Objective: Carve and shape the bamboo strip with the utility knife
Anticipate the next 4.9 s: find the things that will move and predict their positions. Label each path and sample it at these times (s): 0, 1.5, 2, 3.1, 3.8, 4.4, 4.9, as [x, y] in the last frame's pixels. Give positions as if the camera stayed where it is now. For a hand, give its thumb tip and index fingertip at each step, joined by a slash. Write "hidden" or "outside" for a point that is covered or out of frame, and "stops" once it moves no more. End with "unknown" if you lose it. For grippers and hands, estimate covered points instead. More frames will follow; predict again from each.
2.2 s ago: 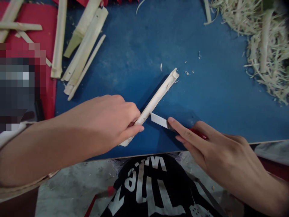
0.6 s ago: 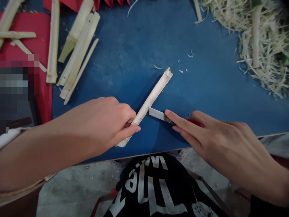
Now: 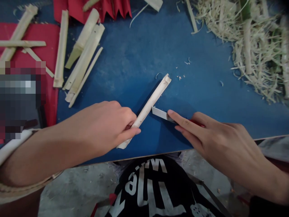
pale split bamboo strip: [145, 112] [145, 112] [146, 111] [144, 112] [146, 109] [145, 114] [143, 119]
red-handled utility knife: [185, 122] [184, 123] [193, 121] [194, 107] [156, 116] [217, 30] [184, 94]
left hand: [139, 129]/[118, 137] [139, 127]/[115, 137] [139, 127]/[117, 137] [137, 128]/[114, 138] [136, 127]/[124, 130] [136, 129]/[116, 138] [131, 131]/[115, 143]
right hand: [180, 129]/[169, 112] [178, 131]/[165, 111] [188, 127]/[178, 109] [179, 112]/[189, 112] [164, 101]/[152, 107] [210, 34]/[192, 42] [184, 97]/[179, 95]

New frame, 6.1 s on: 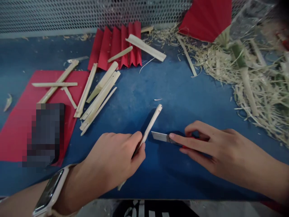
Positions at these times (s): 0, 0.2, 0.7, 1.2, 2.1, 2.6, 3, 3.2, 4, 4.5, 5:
pale split bamboo strip: [141, 145] [141, 146] [142, 140] stops
red-handled utility knife: [183, 141] [182, 142] [181, 142] [178, 143] [184, 128] [180, 143] [178, 143] [178, 144] [182, 137] [178, 140] [179, 137]
left hand: [137, 141]/[129, 155] [140, 143]/[133, 152] [141, 138]/[134, 149] [141, 137]/[134, 148] [141, 136]/[135, 146] [142, 137]/[135, 149] [142, 136]/[135, 149] [142, 136]/[135, 149] [143, 136]/[134, 152] stops
right hand: [182, 144]/[166, 134] [181, 149]/[167, 138] [182, 147]/[166, 137] [180, 149]/[166, 138] [191, 133]/[176, 120] [181, 150]/[165, 135] [182, 149]/[163, 136] [182, 149]/[163, 136] [184, 144]/[169, 129] [181, 148]/[164, 131] [180, 145]/[165, 130]

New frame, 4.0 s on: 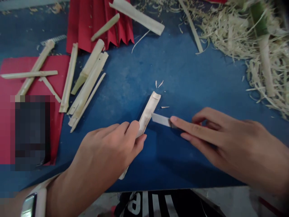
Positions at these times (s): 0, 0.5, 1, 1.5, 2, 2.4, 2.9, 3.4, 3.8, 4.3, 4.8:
pale split bamboo strip: [140, 132] [140, 132] [140, 132] [138, 134] [135, 136] stops
red-handled utility knife: [185, 126] [180, 130] [181, 127] [192, 109] [181, 126] [180, 129] [193, 111] [180, 129] [180, 129] [180, 130] [179, 131]
left hand: [140, 129]/[132, 146] [142, 129]/[132, 144] [141, 130]/[130, 145] [138, 133]/[127, 147] [142, 122]/[132, 131] [142, 124]/[133, 133] [141, 124]/[132, 134] [143, 123]/[134, 134] [144, 123]/[134, 133] [145, 123]/[133, 134] [143, 122]/[134, 132]
right hand: [186, 134]/[170, 119] [184, 138]/[164, 121] [182, 134]/[165, 120] [195, 117]/[180, 99] [182, 132]/[167, 120] [182, 136]/[165, 122] [192, 118]/[177, 100] [181, 138]/[164, 122] [180, 138]/[162, 122] [181, 141]/[164, 124] [191, 136]/[164, 124]

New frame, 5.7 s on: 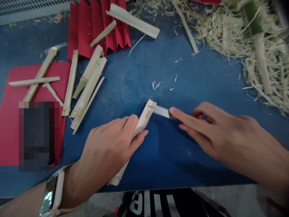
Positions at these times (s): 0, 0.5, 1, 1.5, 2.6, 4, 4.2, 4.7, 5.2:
pale split bamboo strip: [135, 138] [134, 137] [134, 138] [132, 143] [132, 145] [132, 141] [132, 139] [133, 145] [131, 141]
red-handled utility knife: [183, 118] [180, 127] [192, 106] [184, 119] [179, 128] [180, 124] [180, 123] [181, 122] [197, 102]
left hand: [142, 125]/[132, 136] [141, 125]/[134, 132] [139, 125]/[133, 134] [138, 127]/[134, 132] [140, 126]/[136, 134] [138, 128]/[126, 138] [138, 128]/[130, 134] [133, 121]/[133, 134] [134, 122]/[126, 130]
right hand: [185, 128]/[169, 111] [193, 133]/[165, 118] [202, 118]/[178, 103] [186, 122]/[171, 111] [180, 135]/[165, 121] [182, 129]/[165, 118] [181, 130]/[166, 118] [191, 123]/[172, 111] [187, 113]/[179, 96]

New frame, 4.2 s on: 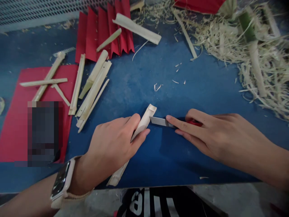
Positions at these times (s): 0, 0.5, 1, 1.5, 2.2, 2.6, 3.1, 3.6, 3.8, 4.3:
pale split bamboo strip: [134, 139] [135, 144] [133, 140] [130, 142] [132, 145] [128, 142] [130, 149] stops
red-handled utility knife: [180, 123] [181, 122] [196, 103] [224, 90] [190, 93] [190, 111] [190, 117] [190, 123] stops
left hand: [139, 128]/[132, 133] [135, 121]/[134, 134] [136, 122]/[128, 130] [139, 122]/[130, 127] [148, 124]/[145, 116] [135, 127]/[152, 122] [149, 139]/[157, 134] [148, 139]/[161, 136] stops
right hand: [181, 129]/[166, 118] [191, 123]/[173, 112] [187, 113]/[179, 97] [215, 96]/[194, 87] [188, 96]/[183, 95] [187, 112]/[185, 111] [181, 122]/[193, 115] [183, 128]/[199, 121] stops

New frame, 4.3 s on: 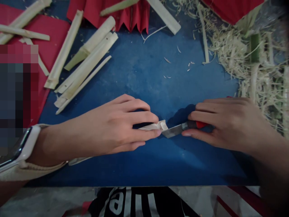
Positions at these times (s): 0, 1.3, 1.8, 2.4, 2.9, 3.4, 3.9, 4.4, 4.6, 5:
pale split bamboo strip: [120, 142] [121, 142] [113, 126] [114, 127] [112, 131] stops
red-handled utility knife: [189, 125] [188, 126] [184, 130] [184, 134] [182, 134] [182, 133] [180, 131] [187, 133] stops
left hand: [141, 134]/[158, 135] [146, 132]/[163, 131] [135, 128]/[155, 122] [135, 125]/[157, 124] [160, 135]/[156, 128] [161, 131]/[158, 129] [158, 129]/[158, 129] [151, 130]/[161, 127] [151, 127]/[163, 126] [149, 126]/[162, 129]
right hand: [181, 128]/[194, 126] [179, 128]/[193, 127] [174, 131]/[189, 131] [174, 136]/[190, 134] [172, 136]/[188, 135] [172, 135]/[189, 136] [169, 133]/[187, 134] [177, 135]/[188, 135] stops

